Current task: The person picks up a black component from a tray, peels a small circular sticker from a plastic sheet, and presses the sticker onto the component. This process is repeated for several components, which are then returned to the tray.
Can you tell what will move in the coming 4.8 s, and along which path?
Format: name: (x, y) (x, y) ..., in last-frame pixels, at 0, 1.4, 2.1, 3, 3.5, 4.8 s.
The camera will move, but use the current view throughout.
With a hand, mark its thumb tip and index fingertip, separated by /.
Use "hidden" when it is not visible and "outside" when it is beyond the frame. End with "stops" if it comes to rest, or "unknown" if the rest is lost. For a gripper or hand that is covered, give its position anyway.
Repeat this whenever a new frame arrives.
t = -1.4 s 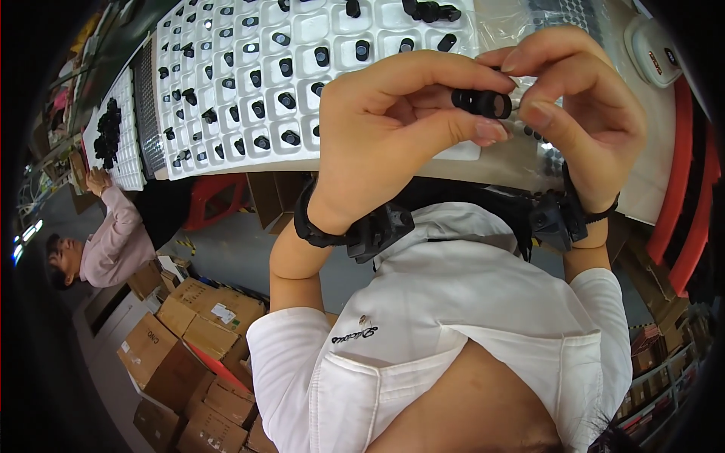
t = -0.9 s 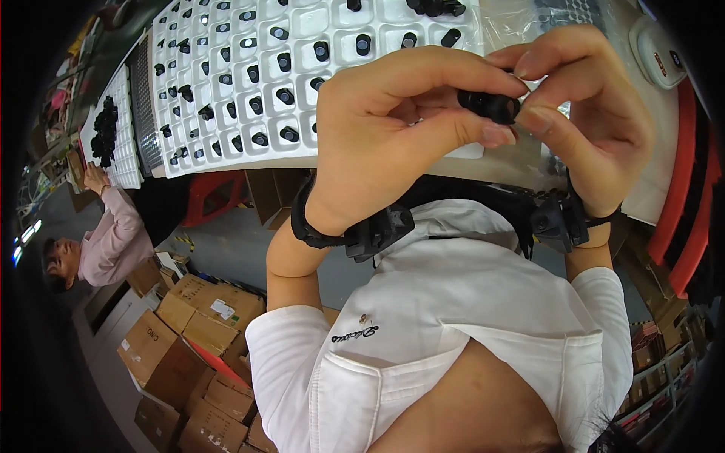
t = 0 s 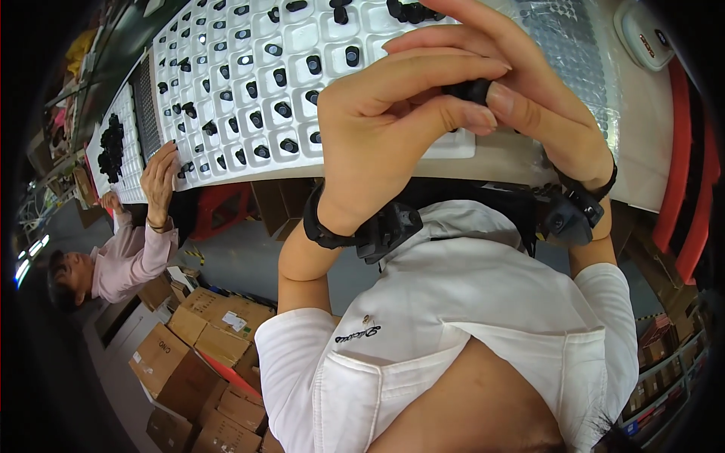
black oval component: (469, 92) (484, 180) (462, 141) (410, 87) (434, 103) (482, 126)
clear sheet of round black stickers: (566, 51) (566, 51) (566, 51) (566, 51) (554, 53) (564, 70)
left hand: (480, 116)/(481, 73) (486, 204)/(503, 171) (457, 159)/(464, 110) (391, 85)/(419, 72) (427, 102)/(447, 91) (488, 139)/(495, 108)
right hand: (456, 56)/(416, 12) outside (491, 166)/(456, 115) outside (546, 6)/outside (583, 39)/(582, 40)

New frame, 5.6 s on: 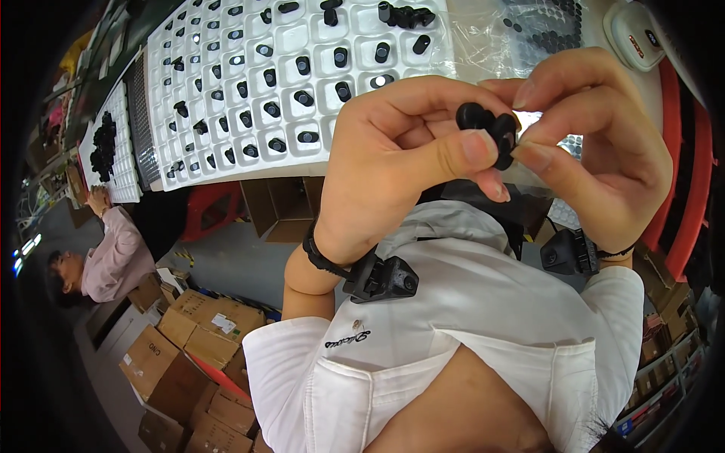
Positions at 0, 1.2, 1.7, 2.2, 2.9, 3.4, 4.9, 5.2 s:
black oval component: (491, 130) (374, 13) hidden hidden hidden hidden hidden hidden
black oval component: hidden hidden hidden (434, 40) (485, 83) (482, 69) hidden hidden
left hand: (490, 135)/(494, 101) (391, 30)/(385, 12) (391, 0)/outside (416, 30)/(426, 18) (454, 59)/(483, 51) (462, 62)/(489, 48) outside outside
right hand: (530, 154)/(542, 146) (518, 19)/(513, 10) (502, 27)/(505, 21) (521, 19)/(524, 19) (513, 87)/(518, 81) (567, 52)/outside (515, 38)/(522, 36) (516, 39)/(523, 34)

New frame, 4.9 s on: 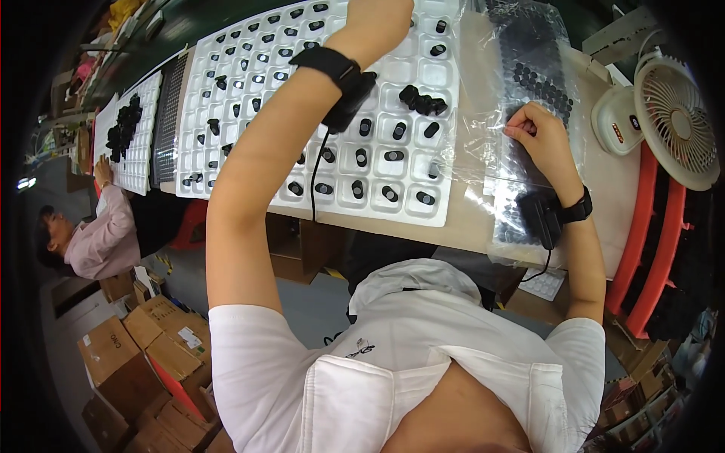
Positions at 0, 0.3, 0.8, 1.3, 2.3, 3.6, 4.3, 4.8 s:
bunch of black oval components: hidden hidden hidden (385, 121) (341, 156) (449, 229) (441, 212) (372, 80)
left hand: (400, 19)/(396, 20) (421, 8)/(414, 9) (440, 37)/(434, 34) (394, 128)/(390, 115) (351, 157)/(345, 143) (448, 181)/(489, 173) (449, 170)/(479, 175) (383, 82)/(382, 83)
right hand: (510, 129)/(517, 127) (511, 129)/(517, 125) (511, 128)/(517, 125) (511, 125)/(517, 123) (512, 123)/(519, 123) (493, 216)/(495, 214) (523, 164)/(535, 133) (541, 137)/(539, 127)

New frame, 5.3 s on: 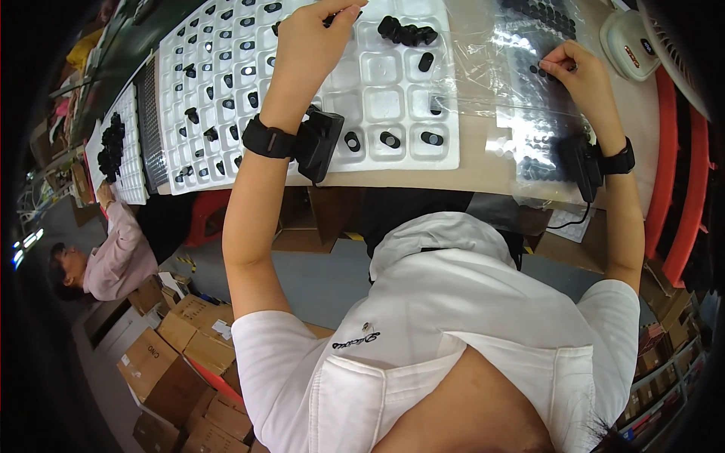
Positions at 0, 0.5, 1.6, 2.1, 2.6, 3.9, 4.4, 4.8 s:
bunch of black oval components: (335, 17) (334, 22) (409, 130) (416, 140) (412, 132) hidden (419, 60) (414, 133)
black oval component: (426, 62) (426, 62) (426, 62) (426, 62) (426, 62) hidden (434, 59) (466, 120)
small round black sticker: hidden hidden (511, 130) (466, 125) (457, 106) hidden hidden hidden
left hand: (361, 12)/(360, 9) (357, 19)/(358, 12) (419, 89)/(450, 94) (435, 95)/(460, 100) (437, 99)/(449, 105) (425, 70)/(418, 65) (431, 70)/(424, 59) (458, 114)/(472, 114)
right hand: (548, 63)/(553, 62) (545, 64)/(550, 62) (525, 114)/(527, 117) (486, 132)/(490, 123) (475, 105)/(469, 73) (524, 75)/(513, 56) (550, 80)/(548, 70) (544, 78)/(547, 76)

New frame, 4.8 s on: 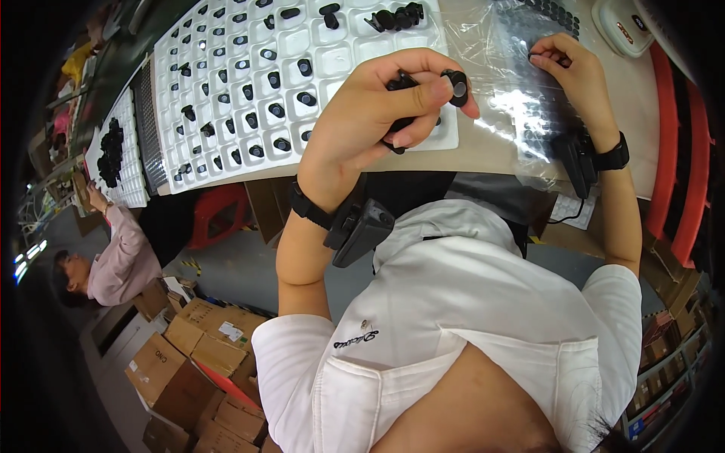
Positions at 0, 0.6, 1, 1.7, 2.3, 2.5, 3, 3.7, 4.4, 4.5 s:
bunch of black oval components: (406, 108) (420, 117) (422, 130) (421, 129) (409, 120) (399, 120) (408, 118) (351, 41) (393, 75) (402, 76)
black oval component: (457, 88) (477, 98) (480, 117) (481, 117) (462, 101) (454, 102) (454, 93) hidden hidden hidden
clear sheet of round black stickers: (532, 74) (532, 74) (532, 74) (532, 74) (532, 74) (532, 74) (532, 74) (551, 81) (546, 72) (551, 74)
left hand: (449, 85)/(463, 86) (467, 90)/(482, 94) (473, 110)/(484, 106) (457, 94)/(479, 109) (448, 90)/(460, 98) (439, 89)/(454, 96) (442, 72)/(450, 104) (353, 1)/(381, 0) (410, 42)/(436, 35) (415, 45)/(442, 37)
right hand: (537, 58)/(541, 55) (540, 56)/(544, 56) (544, 79)/(541, 79) (502, 121)/(507, 114) (483, 105)/(489, 96) (482, 95)/(479, 65) (466, 88)/(429, 24) (560, 100)/(561, 92) (561, 56)/(564, 53) (562, 47)/(565, 44)

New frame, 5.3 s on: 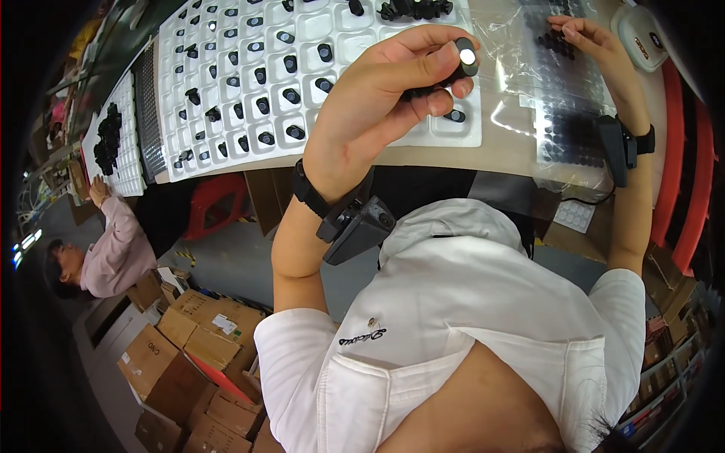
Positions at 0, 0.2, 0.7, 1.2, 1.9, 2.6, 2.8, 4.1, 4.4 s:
bunch of black oval components: (444, 75) (443, 75) (468, 86) (473, 84) (474, 91) outside outside (433, 63) (488, 93)
left hand: (449, 40)/(471, 47) (448, 46)/(473, 49) (470, 68)/(498, 68) (474, 61)/(499, 45) (484, 81)/(508, 64) outside outside (457, 65)/(470, 49) (503, 96)/(512, 79)
right hand: (568, 31)/(562, 34) (567, 34)/(562, 38) (531, 90)/(538, 94) (525, 89)/(533, 92) (528, 51)/(515, 35) (618, 108)/(614, 99) (604, 115)/(601, 109) stops

